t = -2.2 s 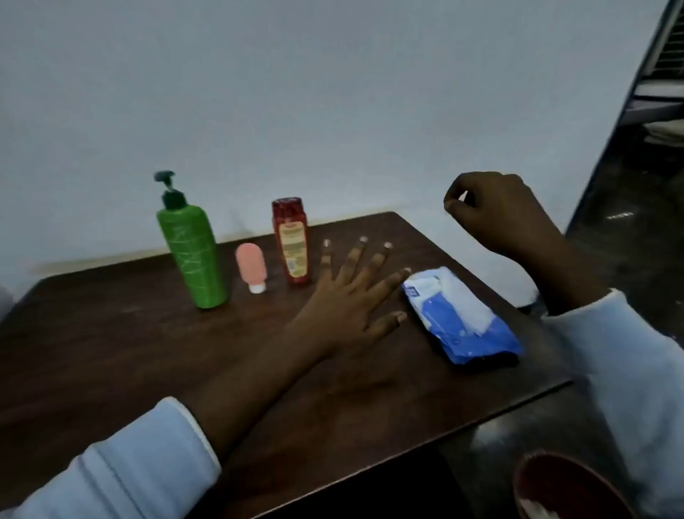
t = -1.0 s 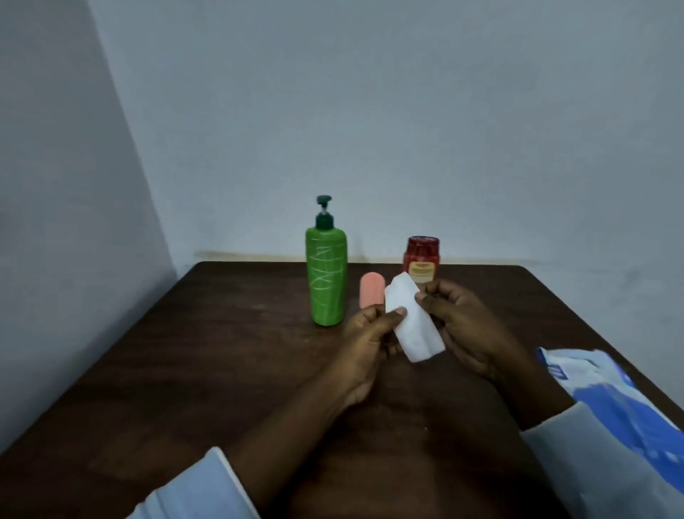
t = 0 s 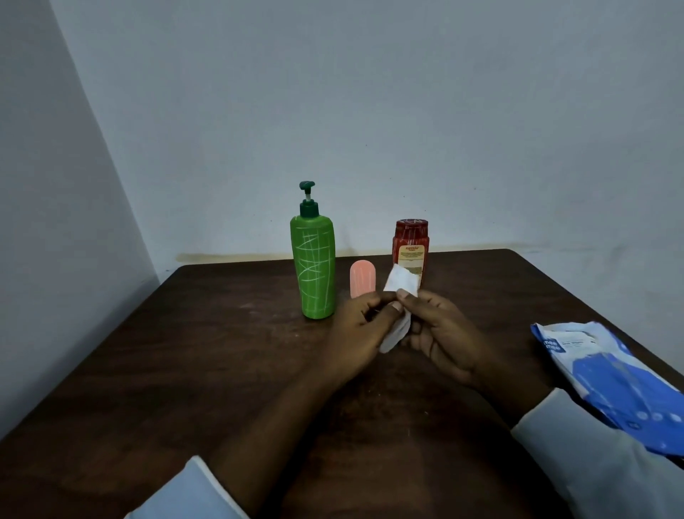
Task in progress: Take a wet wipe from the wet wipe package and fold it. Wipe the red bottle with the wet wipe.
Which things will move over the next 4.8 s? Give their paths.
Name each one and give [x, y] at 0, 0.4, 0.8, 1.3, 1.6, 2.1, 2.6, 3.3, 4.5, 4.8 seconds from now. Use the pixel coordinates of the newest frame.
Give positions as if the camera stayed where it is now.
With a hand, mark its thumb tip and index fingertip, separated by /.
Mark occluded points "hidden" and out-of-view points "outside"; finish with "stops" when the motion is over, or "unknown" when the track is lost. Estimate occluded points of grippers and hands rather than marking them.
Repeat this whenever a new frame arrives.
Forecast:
white wet wipe: [399, 291] [395, 322] [392, 329] [393, 311] [395, 324] [393, 316] [432, 291] [435, 294] [363, 305] [348, 341]
red bottle with yellow label: [410, 253] [410, 253] [410, 253] [410, 253] [410, 253] [410, 253] [410, 253] [412, 266] [376, 359] [355, 363]
left hand: [396, 303]/[409, 298] [380, 302]/[384, 308] [383, 320]/[383, 310] [379, 316]/[375, 295] [368, 309]/[379, 301] [386, 319]/[374, 291] [391, 297]/[396, 282] [402, 226]/[428, 225] [352, 390]/[327, 299] [350, 385]/[313, 286]
right hand: [400, 296]/[387, 298] [400, 312]/[389, 303] [395, 317]/[393, 301] [402, 312]/[399, 299] [408, 309]/[403, 313] [415, 290]/[396, 293] [443, 282]/[447, 274] [446, 279]/[452, 271] [374, 303]/[369, 300] [364, 349]/[357, 330]

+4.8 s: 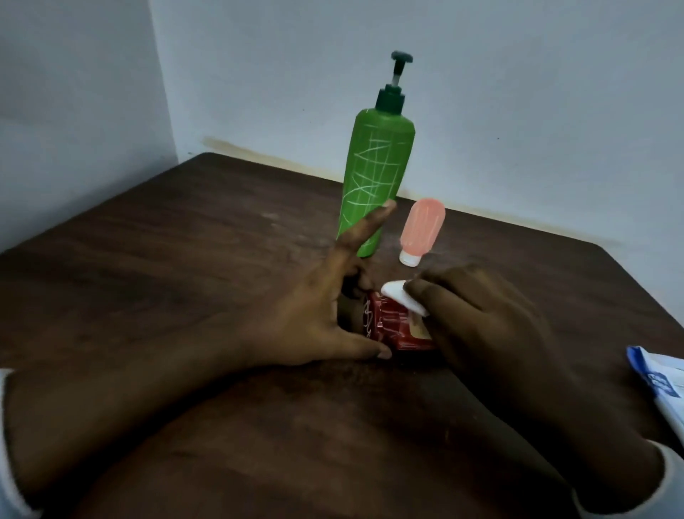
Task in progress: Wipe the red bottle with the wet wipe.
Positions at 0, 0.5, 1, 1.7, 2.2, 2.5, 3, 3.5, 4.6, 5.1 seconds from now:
white wet wipe: [401, 294] [403, 299] [378, 291] [387, 295] [376, 290] [371, 292] [373, 281] [370, 268] [373, 290] [381, 278]
red bottle with yellow label: [406, 326] [392, 326] [384, 330] [381, 321] [373, 314] [367, 311] [372, 315] [372, 307] [364, 310] [382, 318]
left hand: [387, 351]/[386, 199] [383, 349]/[391, 201] [387, 347]/[398, 205] [392, 345]/[376, 185] [387, 339]/[360, 175] [382, 337]/[363, 173] [382, 348]/[375, 180] [375, 337]/[363, 173] [378, 338]/[368, 180] [378, 341]/[403, 199]
right hand: [422, 312]/[416, 284] [418, 343]/[412, 308] [400, 325]/[391, 297] [416, 334]/[392, 297] [405, 318]/[383, 298] [396, 317]/[379, 299] [395, 306]/[383, 286] [390, 293]/[379, 271] [396, 313]/[380, 292] [400, 302]/[387, 281]

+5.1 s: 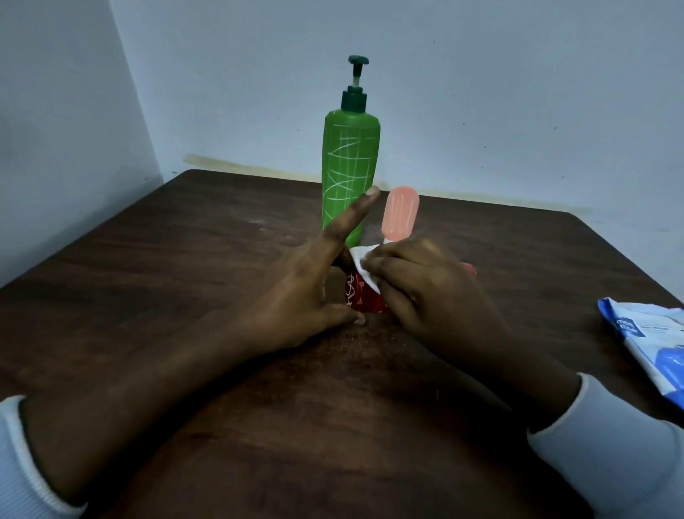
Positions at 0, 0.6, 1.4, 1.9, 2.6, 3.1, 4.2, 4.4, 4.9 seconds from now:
white wet wipe: [362, 261] [395, 254] [424, 259] [414, 258] [403, 258] [368, 294] [392, 286] [385, 274] [387, 282]
red bottle with yellow label: [367, 296] [388, 289] [399, 283] [396, 285] [389, 286] [369, 282] [381, 290] [385, 296] [387, 298]
left hand: [366, 318]/[367, 185] [365, 318]/[373, 193] [355, 313]/[363, 255] [359, 313]/[365, 254] [367, 314]/[365, 254] [367, 311]/[357, 280] [365, 318]/[356, 274] [367, 323]/[356, 279] [364, 325]/[361, 271]
right hand: [382, 280]/[368, 263] [405, 270]/[398, 258] [420, 261]/[418, 253] [418, 263]/[411, 253] [411, 266]/[400, 251] [388, 307]/[376, 304] [407, 302]/[396, 294] [402, 288]/[389, 279] [409, 311]/[396, 295]

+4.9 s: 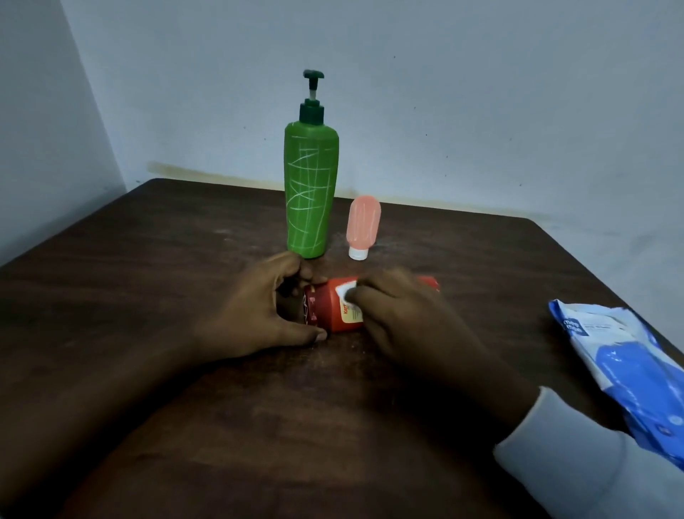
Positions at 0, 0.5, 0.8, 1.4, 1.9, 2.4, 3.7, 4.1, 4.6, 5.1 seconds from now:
white wet wipe: [345, 291] [385, 284] [405, 273] [347, 269] [348, 270] [427, 283] [359, 295] [403, 277] [419, 280] [341, 285]
red bottle with yellow label: [345, 306] [362, 302] [365, 302] [349, 299] [351, 299] [368, 291] [344, 303] [367, 297] [368, 296] [347, 305]
left hand: [322, 334]/[320, 280] [324, 336]/[319, 283] [323, 335]/[319, 286] [324, 330]/[322, 280] [323, 330]/[320, 281] [328, 316]/[314, 282] [331, 320]/[319, 298] [329, 325]/[319, 284] [328, 326]/[322, 279] [333, 334]/[326, 283]
right hand: [366, 319]/[355, 303] [390, 300]/[385, 281] [408, 284]/[401, 265] [360, 299]/[347, 267] [362, 297]/[347, 266] [435, 281]/[422, 271] [372, 301]/[357, 296] [418, 275]/[405, 272] [420, 278]/[418, 279] [360, 294]/[344, 283]

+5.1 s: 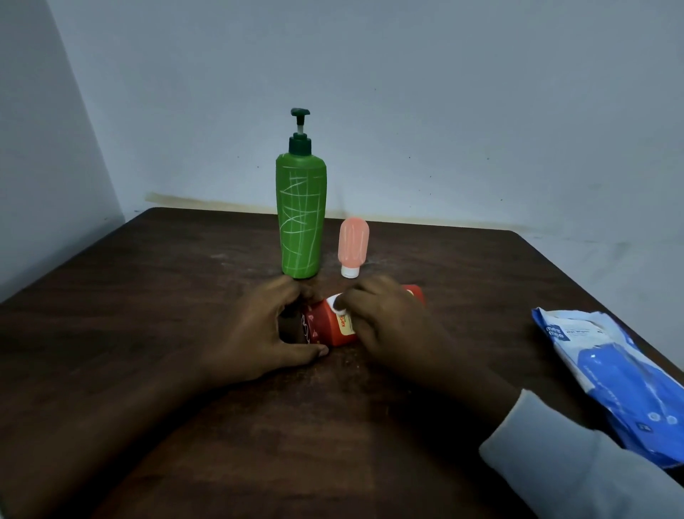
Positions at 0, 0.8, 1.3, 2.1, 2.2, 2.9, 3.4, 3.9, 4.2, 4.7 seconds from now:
white wet wipe: [333, 303] [404, 283] [399, 283] [410, 289] [411, 286] [418, 276] [333, 292] [318, 335] [319, 327] [315, 320]
red bottle with yellow label: [340, 322] [364, 314] [365, 314] [367, 313] [369, 316] [356, 310] [340, 324] [389, 312] [388, 309] [397, 310]
left hand: [328, 350]/[320, 302] [330, 349]/[322, 306] [328, 350]/[318, 305] [326, 327]/[306, 319] [324, 319]/[302, 326] [315, 292]/[294, 329] [327, 355]/[322, 311] [327, 355]/[318, 326] [327, 357]/[311, 331] [328, 355]/[320, 327]
right hand: [352, 311]/[336, 301] [408, 284]/[401, 279] [404, 286]/[395, 278] [423, 286]/[409, 284] [426, 281]/[410, 279] [431, 266]/[419, 260] [355, 304]/[339, 283] [330, 349]/[325, 342] [332, 347]/[328, 342] [329, 338]/[325, 332]

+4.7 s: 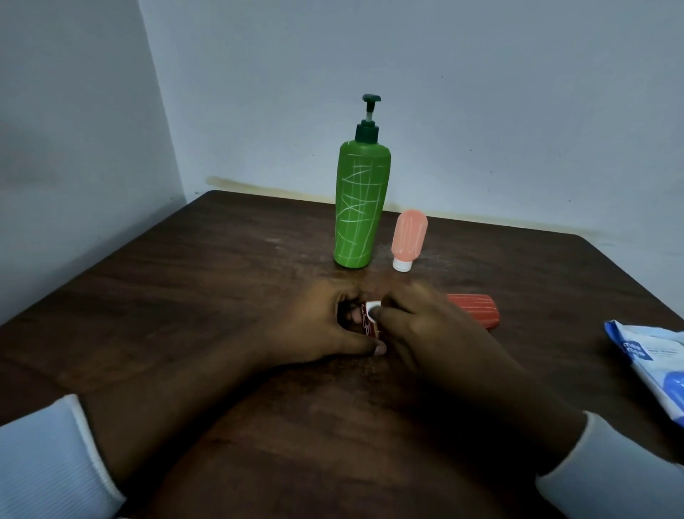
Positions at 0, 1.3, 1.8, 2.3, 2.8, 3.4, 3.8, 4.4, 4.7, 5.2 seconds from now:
white wet wipe: [372, 309] [420, 290] [405, 289] [393, 290] [373, 295] [396, 290] [381, 303] [399, 310] [393, 320] [382, 299]
red bottle with yellow label: [460, 307] [418, 318] [411, 320] [400, 320] [456, 302] [401, 319] [393, 324] [401, 322] [399, 309] [384, 314]
left hand: [384, 346]/[376, 318] [387, 344]/[382, 295] [385, 347]/[393, 284] [384, 348]/[396, 271] [386, 348]/[391, 258] [385, 345]/[386, 284] [384, 341]/[379, 298] [387, 340]/[383, 290] [389, 341]/[386, 293] [388, 327]/[387, 290]
right hand: [386, 329]/[381, 323] [437, 301]/[411, 271] [427, 300]/[402, 280] [415, 302]/[392, 284] [399, 327]/[370, 300] [413, 312]/[398, 293] [400, 320]/[383, 307] [419, 329]/[404, 316] [413, 332]/[399, 322] [406, 312]/[385, 299]

